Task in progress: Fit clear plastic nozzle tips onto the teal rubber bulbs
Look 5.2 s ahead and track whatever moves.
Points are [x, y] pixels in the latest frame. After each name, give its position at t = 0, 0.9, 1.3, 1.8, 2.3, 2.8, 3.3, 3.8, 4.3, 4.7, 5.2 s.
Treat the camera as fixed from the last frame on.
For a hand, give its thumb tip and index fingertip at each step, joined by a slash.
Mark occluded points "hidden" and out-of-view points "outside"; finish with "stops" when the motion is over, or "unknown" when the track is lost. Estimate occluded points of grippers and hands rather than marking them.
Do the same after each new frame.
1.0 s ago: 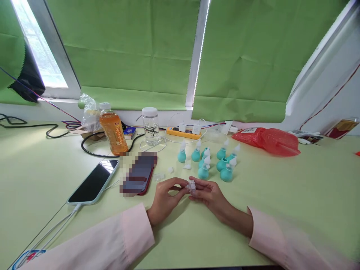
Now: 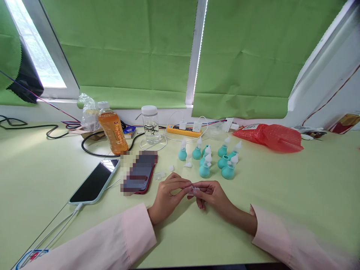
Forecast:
teal rubber bulb: [206, 152] [206, 152] [206, 152] [206, 152] [207, 150] [208, 187] [203, 189] [207, 196] [206, 193] [207, 194] [207, 197]
clear plastic connector: [193, 191] [195, 189] [195, 190] [194, 195] [187, 187] [184, 178] [188, 181] [194, 192] [194, 194] [195, 194] [192, 197]
left hand: [191, 190]/[195, 186] [193, 195]/[199, 183] [195, 195]/[197, 185] [193, 199]/[196, 191] [190, 191]/[191, 185] [186, 182]/[186, 172] [191, 187]/[187, 180] [195, 194]/[196, 192] [197, 197]/[199, 197] [197, 198]/[203, 194] [186, 180]/[195, 172]
right hand: [192, 191]/[190, 190] [196, 188]/[197, 183] [195, 189]/[197, 183] [208, 170]/[203, 157] [208, 150]/[206, 145] [213, 189]/[206, 181] [199, 194]/[196, 183] [205, 194]/[200, 192] [201, 202]/[200, 196] [198, 206]/[198, 196] [199, 209]/[197, 199]

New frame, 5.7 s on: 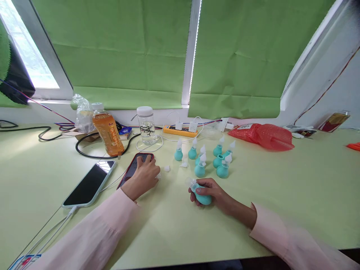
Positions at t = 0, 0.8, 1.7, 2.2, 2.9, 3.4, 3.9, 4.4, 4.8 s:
teal rubber bulb: [202, 196] [204, 198] [205, 196] [205, 198] [203, 197] [172, 156] [161, 158] stops
clear plastic connector: [193, 185] [193, 189] [192, 189] [193, 190] [192, 193] [167, 145] [160, 150] stops
translucent nozzle tip: [159, 175] [178, 174] [182, 184] [184, 185] [184, 189] [163, 139] [160, 143] [161, 146] [161, 146]
left hand: [157, 177]/[154, 178] [175, 172]/[177, 171] [183, 189]/[184, 181] [186, 189]/[186, 184] [186, 194]/[185, 189] [167, 145]/[165, 138] [164, 148]/[163, 134] [174, 179]/[178, 172] [168, 180]/[170, 181]
right hand: [196, 191]/[192, 194] [194, 196]/[193, 197] [195, 197]/[194, 195] [196, 198]/[193, 194] [192, 199]/[192, 199] [193, 199]/[192, 180] [192, 199]/[188, 190] [181, 180]/[176, 170] [175, 184]/[175, 177]

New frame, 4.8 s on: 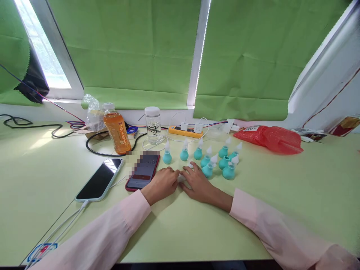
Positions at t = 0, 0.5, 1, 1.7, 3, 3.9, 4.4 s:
left hand: [175, 179]/[177, 180] [180, 185]/[181, 188] [185, 194]/[183, 188] [181, 193]/[178, 191] [187, 196]/[193, 192] [187, 196]/[192, 187] [188, 197]/[191, 187]
right hand: [181, 183]/[182, 176] [187, 189]/[181, 176] [178, 174]/[180, 173] [176, 174]/[177, 168] [199, 188]/[191, 186] [194, 191]/[192, 191] [195, 194]/[192, 194]

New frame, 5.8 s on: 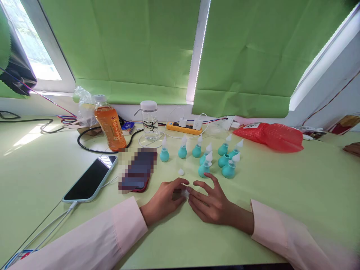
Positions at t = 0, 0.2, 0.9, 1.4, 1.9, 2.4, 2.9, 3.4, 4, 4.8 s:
teal rubber bulb: [223, 160] [223, 160] [223, 160] [223, 160] [223, 160] [224, 151] [225, 133] [191, 199] [202, 195] [202, 196]
clear plastic connector: [186, 194] [186, 193] [186, 194] [191, 198] [192, 198] [192, 197] [187, 188] [180, 176] [190, 192] [190, 195]
left hand: [183, 199]/[190, 186] [184, 198]/[190, 186] [184, 199]/[189, 189] [186, 201]/[190, 201] [186, 201]/[192, 200] [186, 202]/[192, 200] [184, 192]/[187, 185] [176, 181]/[180, 173] [187, 192]/[191, 187] [192, 197]/[192, 194]
right hand: [192, 200]/[190, 200] [193, 199]/[191, 201] [193, 200]/[188, 198] [199, 193]/[195, 193] [204, 187]/[200, 187] [222, 153]/[225, 148] [230, 133]/[231, 128] [188, 212]/[185, 191] [197, 195]/[197, 195] [198, 202]/[197, 201]

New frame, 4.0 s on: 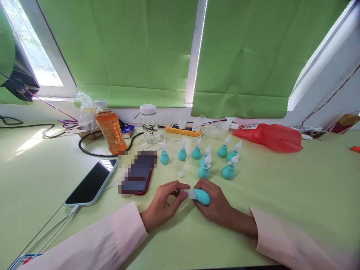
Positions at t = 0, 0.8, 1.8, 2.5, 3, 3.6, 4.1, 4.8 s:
teal rubber bulb: [202, 197] [202, 198] [205, 190] [205, 191] [206, 193] [207, 195] stops
clear plastic connector: [190, 194] [190, 197] [194, 184] [192, 185] [193, 188] [194, 191] stops
translucent nozzle tip: [181, 174] [181, 174] [181, 174] [182, 184] [185, 187] [187, 190] stops
left hand: [187, 194]/[190, 189] [191, 199]/[192, 195] [185, 187]/[189, 179] [185, 188]/[182, 181] [185, 191]/[192, 179] [187, 191]/[189, 189] stops
right hand: [196, 197]/[196, 197] [198, 204]/[197, 203] [193, 194]/[198, 192] [194, 193]/[196, 192] [197, 194]/[195, 189] [201, 196]/[197, 193] [197, 200]/[197, 199] [195, 201]/[195, 200]

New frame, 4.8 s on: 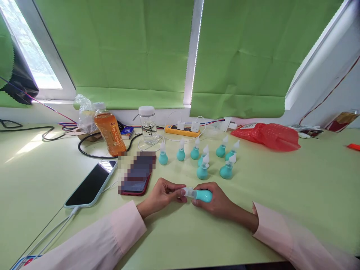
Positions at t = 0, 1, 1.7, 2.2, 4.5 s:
teal rubber bulb: [204, 196] [188, 165] [186, 170] [194, 172] [194, 172]
clear plastic connector: [192, 194] [187, 156] [184, 158] [185, 157] hidden
translucent nozzle tip: [186, 192] [189, 152] [185, 152] [186, 151] hidden
left hand: [187, 192]/[191, 189] [190, 159]/[191, 152] [183, 174]/[182, 157] [188, 179]/[186, 175] [191, 164]/[190, 174]
right hand: [194, 201]/[194, 200] [205, 176]/[203, 171] [200, 181]/[199, 178] [197, 183]/[198, 182] [196, 181]/[195, 171]

